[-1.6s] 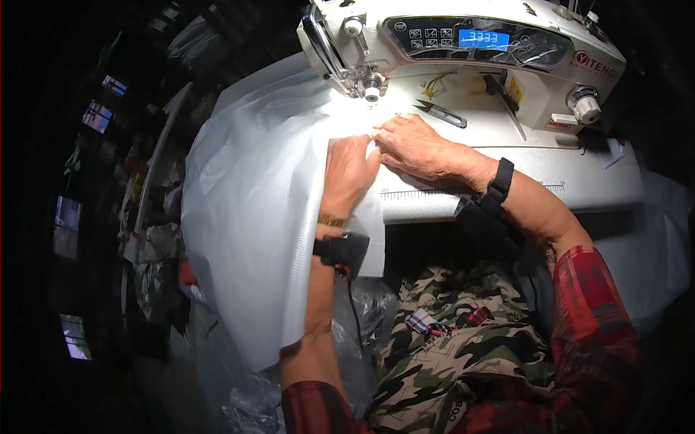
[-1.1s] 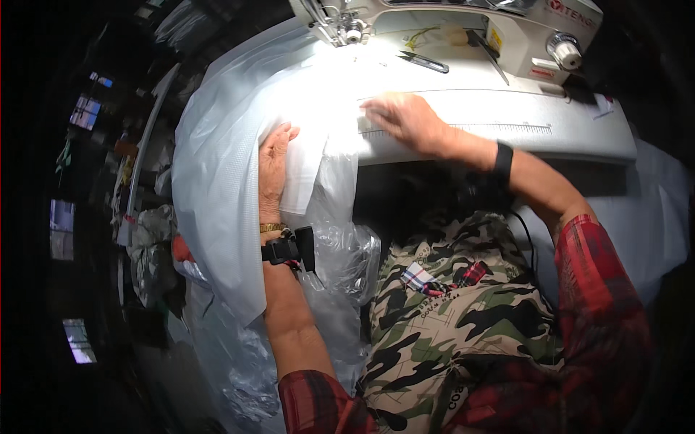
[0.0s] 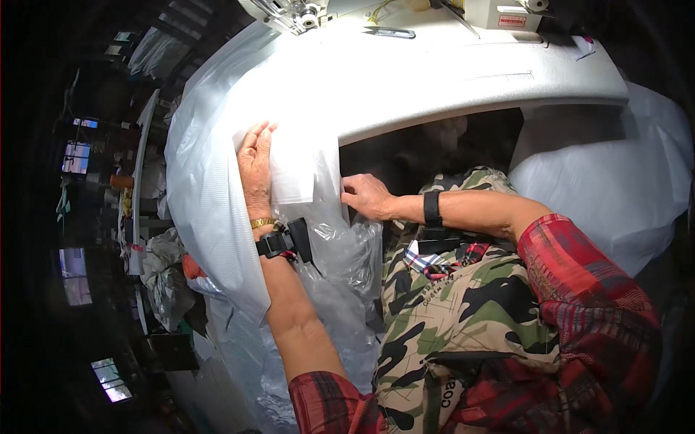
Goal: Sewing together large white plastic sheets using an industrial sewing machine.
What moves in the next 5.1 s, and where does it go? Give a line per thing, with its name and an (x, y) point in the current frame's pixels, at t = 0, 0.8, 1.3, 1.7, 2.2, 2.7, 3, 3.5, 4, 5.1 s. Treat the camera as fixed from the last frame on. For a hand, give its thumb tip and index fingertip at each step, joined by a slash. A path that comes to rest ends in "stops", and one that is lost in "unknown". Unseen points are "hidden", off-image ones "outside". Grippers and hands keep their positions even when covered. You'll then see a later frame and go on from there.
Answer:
large white woven plastic sheet with clear liner: (255, 146) (282, 135) (273, 164) (270, 183) (272, 182) (272, 182) (274, 181) (268, 191) (265, 184) (257, 206)
left hand: (266, 132)/(269, 123) (309, 163)/(272, 128) (341, 232)/(330, 219) (338, 251)/(330, 239) (328, 181)/(325, 178) (353, 185)/(351, 179) (354, 182)/(353, 183) (359, 178)/(360, 187) (354, 181)/(359, 189) (353, 206)/(354, 210)
right hand: (339, 196)/(342, 194) (426, 162)/(433, 157) (360, 219)/(360, 223) (376, 207)/(380, 217) (377, 209)/(383, 228) (376, 259)/(390, 244) (380, 260)/(395, 240) (403, 193)/(413, 192) (379, 235)/(388, 225) (362, 198)/(355, 189)

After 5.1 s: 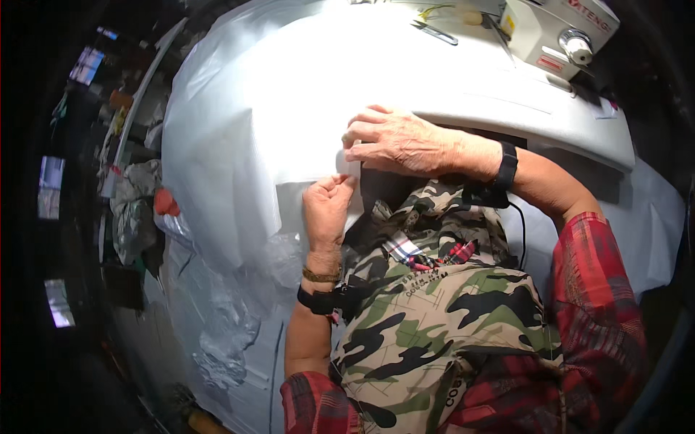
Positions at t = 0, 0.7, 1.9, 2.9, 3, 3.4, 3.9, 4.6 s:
large white woven plastic sheet with clear liner: (255, 146) (250, 154) (248, 107) (220, 95) (216, 94) (222, 86) (214, 84) (216, 98)
left hand: (351, 177)/(351, 180) (347, 190)/(329, 158) (359, 173)/(357, 181) (352, 58)/(343, 63) (351, 66)/(342, 71) (339, 67)/(334, 71) (328, 53)/(309, 13) (340, 29)/(328, 19)
right hand: (365, 169)/(361, 159) (359, 174)/(353, 169) (371, 67)/(372, 54) (363, 48)/(365, 40) (363, 49)/(365, 41) (358, 54)/(361, 48) (350, 57)/(355, 46) (359, 43)/(361, 34)

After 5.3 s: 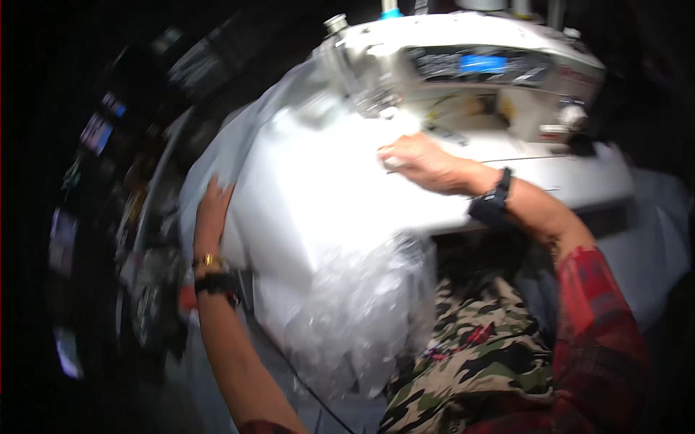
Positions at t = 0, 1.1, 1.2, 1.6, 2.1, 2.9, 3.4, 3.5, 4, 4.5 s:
large white woven plastic sheet with clear liner: (304, 212) (293, 197) (287, 219) (282, 259) (287, 253) (275, 273) (283, 258) (283, 258) (276, 271) (302, 262)
left hand: (230, 187)/(218, 179) (233, 247)/(230, 235) (217, 262)/(211, 244) (420, 326)/(416, 311) (217, 332)/(214, 311) (395, 293)/(391, 278) (355, 315)/(350, 307) (336, 327)/(331, 319) (261, 335)/(251, 319) (346, 336)/(339, 320)
right hand: (398, 171)/(385, 163) (357, 232)/(352, 209) (337, 252)/(332, 228) (319, 265)/(297, 255) (372, 384)/(346, 376) (309, 286)/(298, 267) (363, 267)/(355, 258) (358, 272)/(352, 271) (421, 284)/(404, 293) (452, 290)/(459, 307)

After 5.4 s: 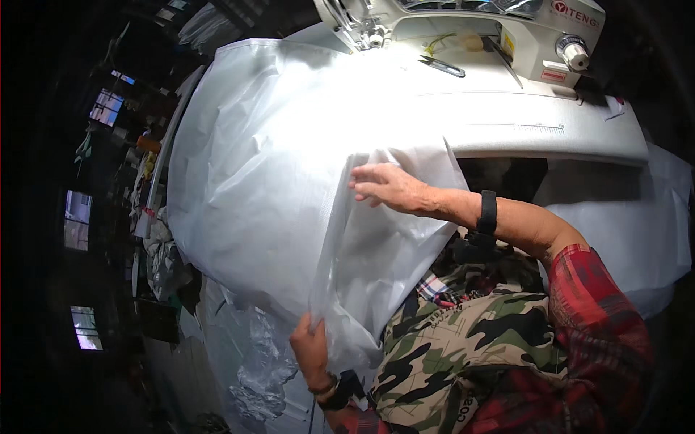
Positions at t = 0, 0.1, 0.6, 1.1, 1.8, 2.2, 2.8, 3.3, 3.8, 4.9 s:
large white woven plastic sheet with clear liner: (299, 190) (296, 195) (298, 193) (300, 192) (310, 178) (304, 184) (308, 180) (299, 184) (292, 190) (316, 189)
left hand: (319, 320)/(305, 305) (317, 343)/(313, 332) (336, 345)/(333, 343) (355, 260)/(347, 239) (272, 181)/(289, 184) (248, 170)/(268, 159) (334, 229)/(325, 214) (365, 242)/(361, 230) (293, 233)/(292, 201) (399, 226)/(394, 229)
right hand: (355, 184)/(352, 184) (352, 169)/(347, 175) (381, 178)/(384, 193) (367, 181)/(370, 192) (365, 137)/(361, 140) (350, 178)/(351, 201) (413, 246)/(421, 250) (447, 211)/(463, 217) (377, 185)/(358, 164) (441, 189)/(443, 166)

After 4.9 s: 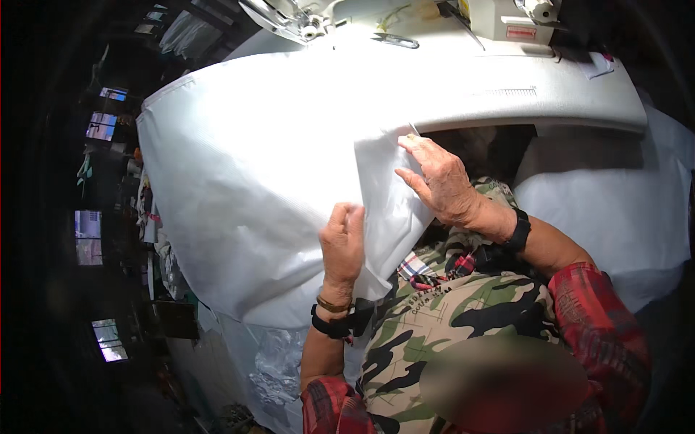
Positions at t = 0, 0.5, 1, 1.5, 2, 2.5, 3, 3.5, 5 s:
large white woven plastic sheet with clear liner: (277, 184) (279, 179) (273, 180) (276, 174) (279, 179) (264, 178) (257, 184) (231, 180) (269, 205)
left hand: (363, 210)/(359, 213) (352, 200)/(356, 199) (361, 207)/(362, 203) (344, 193)/(350, 190) (340, 182)/(344, 186) (336, 177)/(343, 179) (340, 178)/(343, 189) (277, 158)/(270, 165) (337, 224)/(328, 190)
right hand: (402, 169)/(402, 145) (391, 179)/(394, 183) (357, 214)/(369, 201) (353, 228)/(361, 223) (431, 166)/(451, 162) (376, 185)/(387, 186) (350, 222)/(356, 216) (270, 214)/(268, 218) (336, 90)/(336, 86)

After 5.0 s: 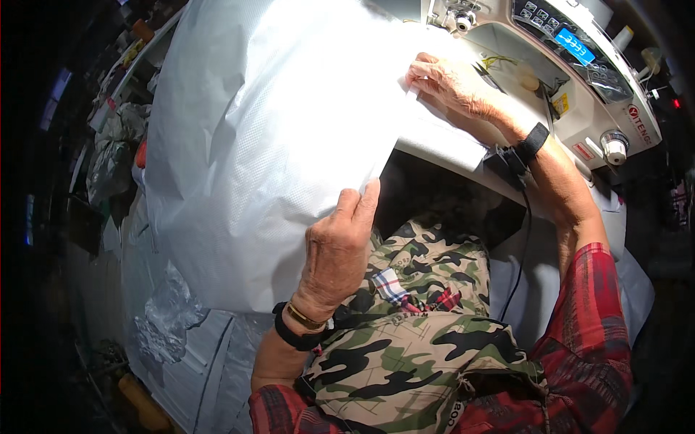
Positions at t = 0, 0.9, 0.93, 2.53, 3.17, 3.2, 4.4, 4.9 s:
large white woven plastic sheet with clear liner: (277, 157) (272, 161) (272, 161) (291, 119) (283, 116) (282, 115) (277, 104) (289, 115)
left hand: (356, 221)/(371, 181) (364, 193)/(366, 183) (363, 195)/(367, 183) (396, 186)/(400, 167) (401, 166)/(405, 153) (402, 165)/(405, 152) (407, 83)/(406, 85) (319, 122)/(298, 88)
right hand: (416, 85)/(418, 82) (421, 82)/(422, 81) (421, 81)/(421, 80) (426, 80)/(430, 75) (423, 75)/(429, 70) (423, 74)/(429, 69) (415, 94)/(417, 85) (402, 156)/(408, 133)

